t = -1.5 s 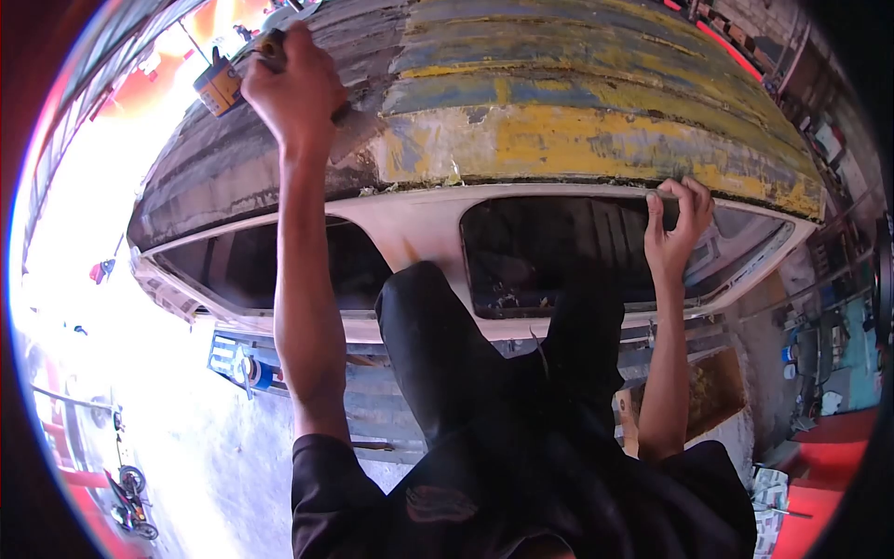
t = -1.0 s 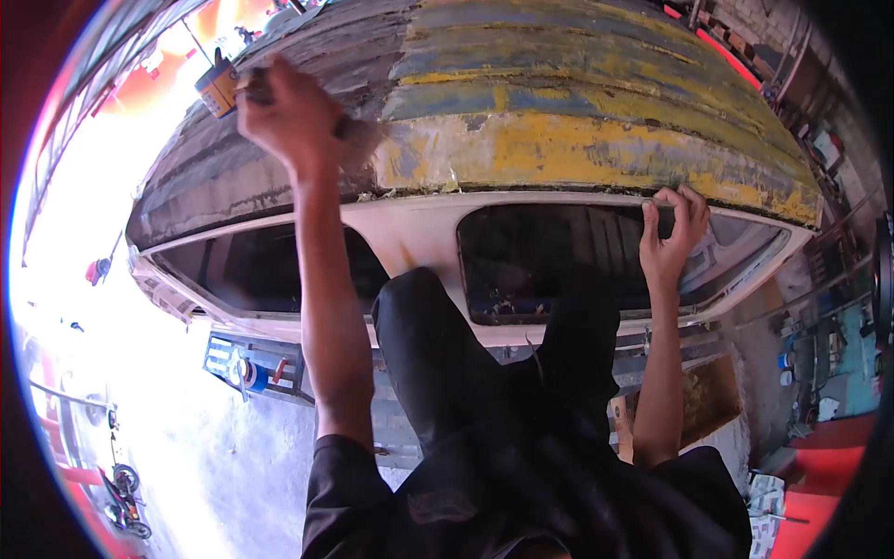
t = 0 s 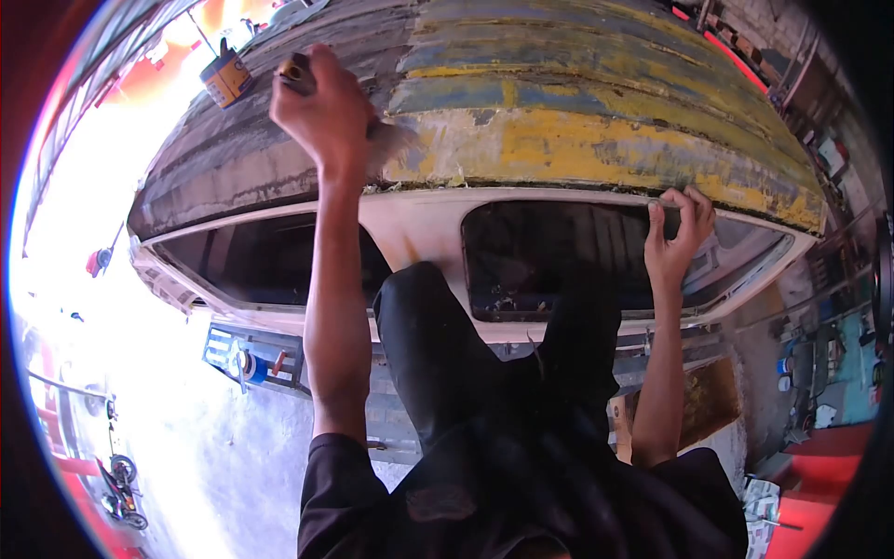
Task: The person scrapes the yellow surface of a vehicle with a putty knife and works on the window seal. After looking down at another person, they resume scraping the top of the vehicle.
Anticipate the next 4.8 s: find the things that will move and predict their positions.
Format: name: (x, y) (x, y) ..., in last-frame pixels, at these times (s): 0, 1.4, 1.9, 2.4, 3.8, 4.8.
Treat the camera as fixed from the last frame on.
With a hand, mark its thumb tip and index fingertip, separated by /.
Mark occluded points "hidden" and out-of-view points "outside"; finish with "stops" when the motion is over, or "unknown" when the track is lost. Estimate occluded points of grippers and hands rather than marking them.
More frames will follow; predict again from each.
putty knife with black and yellow handle: (349, 112) (327, 107) (336, 108) (339, 112) (361, 131) (320, 144)
left hand: (319, 47)/(331, 73) (303, 45)/(318, 64) (320, 42)/(331, 69) (307, 46)/(324, 68) (338, 58)/(347, 93) (328, 105)/(333, 133)
right hand: (654, 199)/(667, 194) (654, 201)/(666, 195) (654, 201)/(667, 195) (653, 201)/(667, 195) (653, 201)/(667, 197) (629, 223)/(642, 217)

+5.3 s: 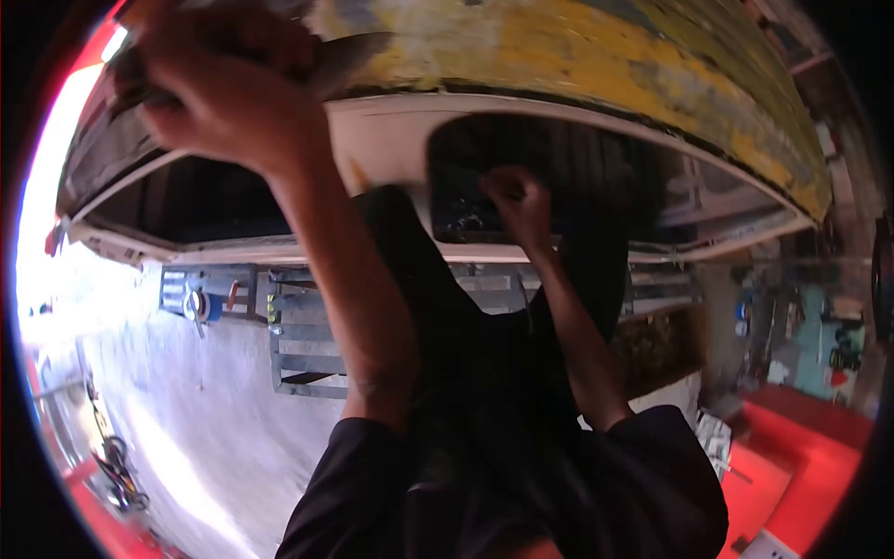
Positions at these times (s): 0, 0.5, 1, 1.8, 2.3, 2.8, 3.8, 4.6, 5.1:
putty knife with black and yellow handle: (258, 70) (266, 51) (217, 57) outside outside outside outside outside outside
left hand: (161, 24)/(236, 27) (120, 82)/(223, 26) unknown
right hand: (480, 186)/(489, 176) (464, 279)/(471, 240) (462, 271)/(470, 246) (498, 234)/(502, 207) (522, 237)/(528, 219) stops

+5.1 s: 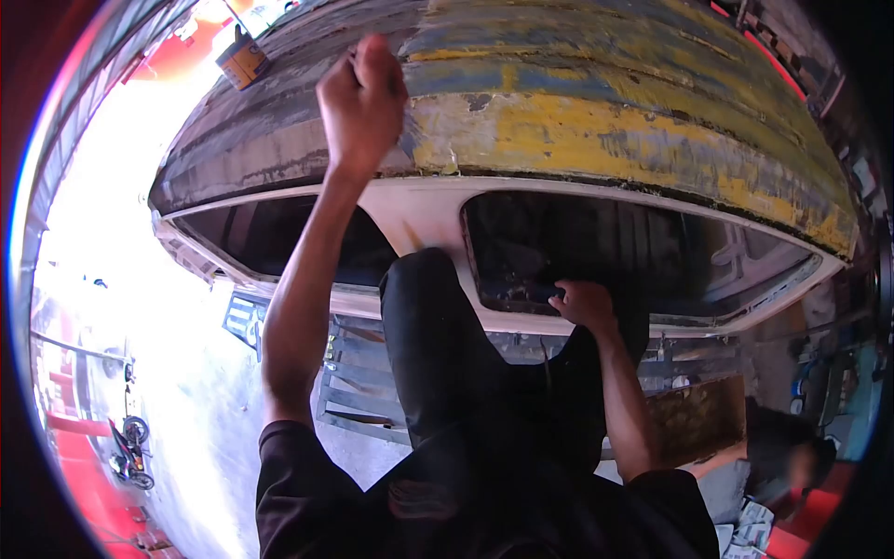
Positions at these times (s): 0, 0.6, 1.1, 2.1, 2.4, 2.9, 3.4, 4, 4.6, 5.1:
putty knife with black and yellow handle: (380, 101) (370, 98) (368, 98) (358, 103) (303, 102) (303, 88) (304, 95) (308, 100) hidden hidden
left hand: (355, 40)/(387, 74) (349, 22)/(383, 75) (358, 29)/(386, 70) (318, 35)/(360, 69) (236, 48)/(277, 58) (229, 39)/(269, 47) (229, 51)/(266, 59) (220, 67)/(252, 76) (252, 65)/(278, 79) (245, 68)/(273, 82)

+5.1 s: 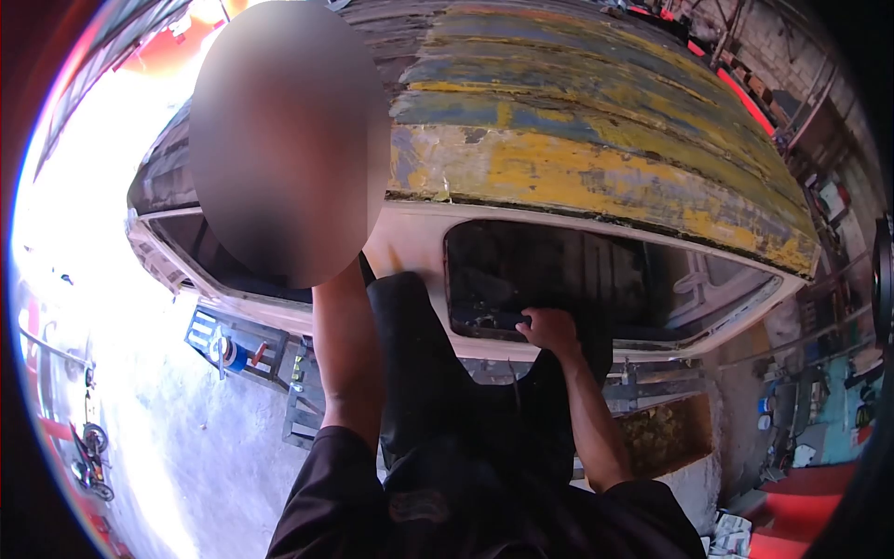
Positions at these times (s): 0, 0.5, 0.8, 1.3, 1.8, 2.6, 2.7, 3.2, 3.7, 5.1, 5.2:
putty knife with black and yellow handle: hidden hidden (301, 110) (337, 98) (318, 150) (339, 141) (330, 141) (344, 142) (313, 150) (300, 157) (334, 150)
left hand: (266, 70)/(290, 90) (263, 72)/(286, 90) (257, 91)/(277, 103) (354, 58)/(351, 71) (248, 124)/(280, 150) (290, 99)/(313, 135) (279, 102)/(302, 138) (293, 97)/(321, 136) (275, 104)/(297, 143) (253, 121)/(276, 165) (293, 102)/(314, 145)

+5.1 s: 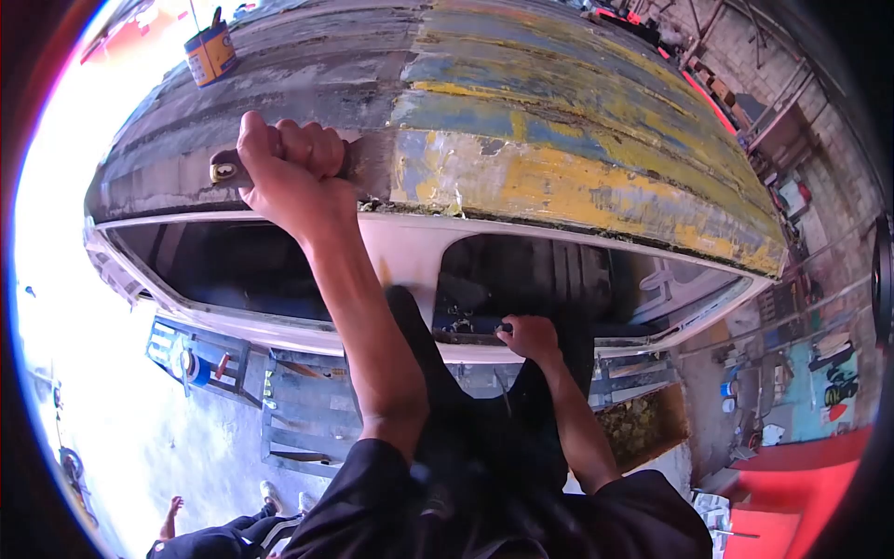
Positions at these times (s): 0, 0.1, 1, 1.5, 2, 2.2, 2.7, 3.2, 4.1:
putty knife with black and yellow handle: (304, 162) (349, 155) (331, 136) (395, 155) (383, 168) (372, 176) (345, 174) (374, 157) (325, 177)
left hand: (248, 113)/(274, 170) (300, 93)/(323, 148) (314, 112)/(335, 109) (415, 107)/(401, 153) (395, 130)/(386, 173) (388, 166)/(389, 180) (333, 144)/(366, 168) (382, 119)/(402, 145) (265, 195)/(335, 153)
right hand: (500, 334)/(507, 324) (498, 337)/(505, 326) (495, 336)/(501, 323) (500, 338)/(505, 326) (516, 328)/(522, 315) (523, 320)/(527, 307) (567, 303)/(570, 287) (572, 303)/(577, 290) (568, 289)/(574, 279)

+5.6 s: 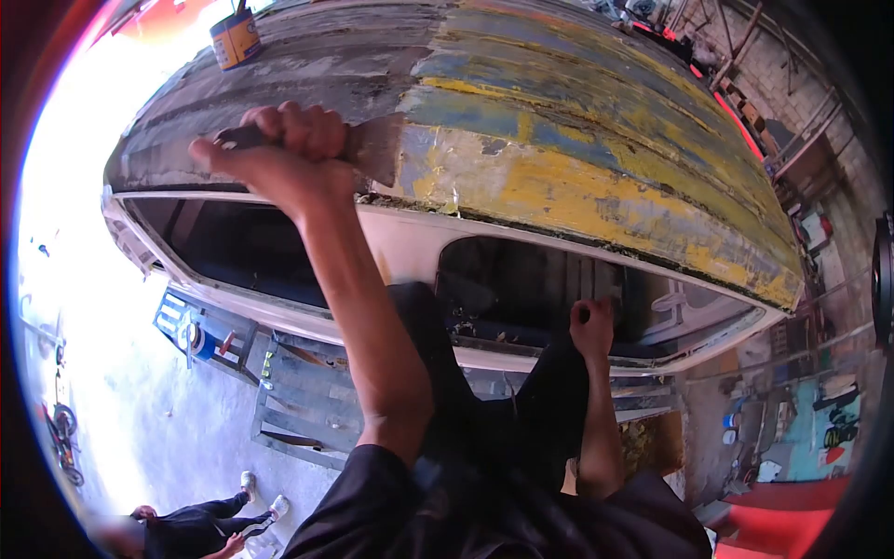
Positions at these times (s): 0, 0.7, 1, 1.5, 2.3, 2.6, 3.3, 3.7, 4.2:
putty knife with black and yellow handle: (314, 141) (364, 134) (353, 132) (370, 130) (320, 150) (300, 155) (347, 138) (352, 137) (364, 137)
left hand: (192, 153)/(277, 138) (229, 127)/(321, 130) (227, 118)/(324, 121) (245, 110)/(340, 112) (233, 146)/(314, 132) (210, 162)/(288, 132) (225, 133)/(321, 114) (223, 132)/(316, 110) (216, 132)/(313, 115)

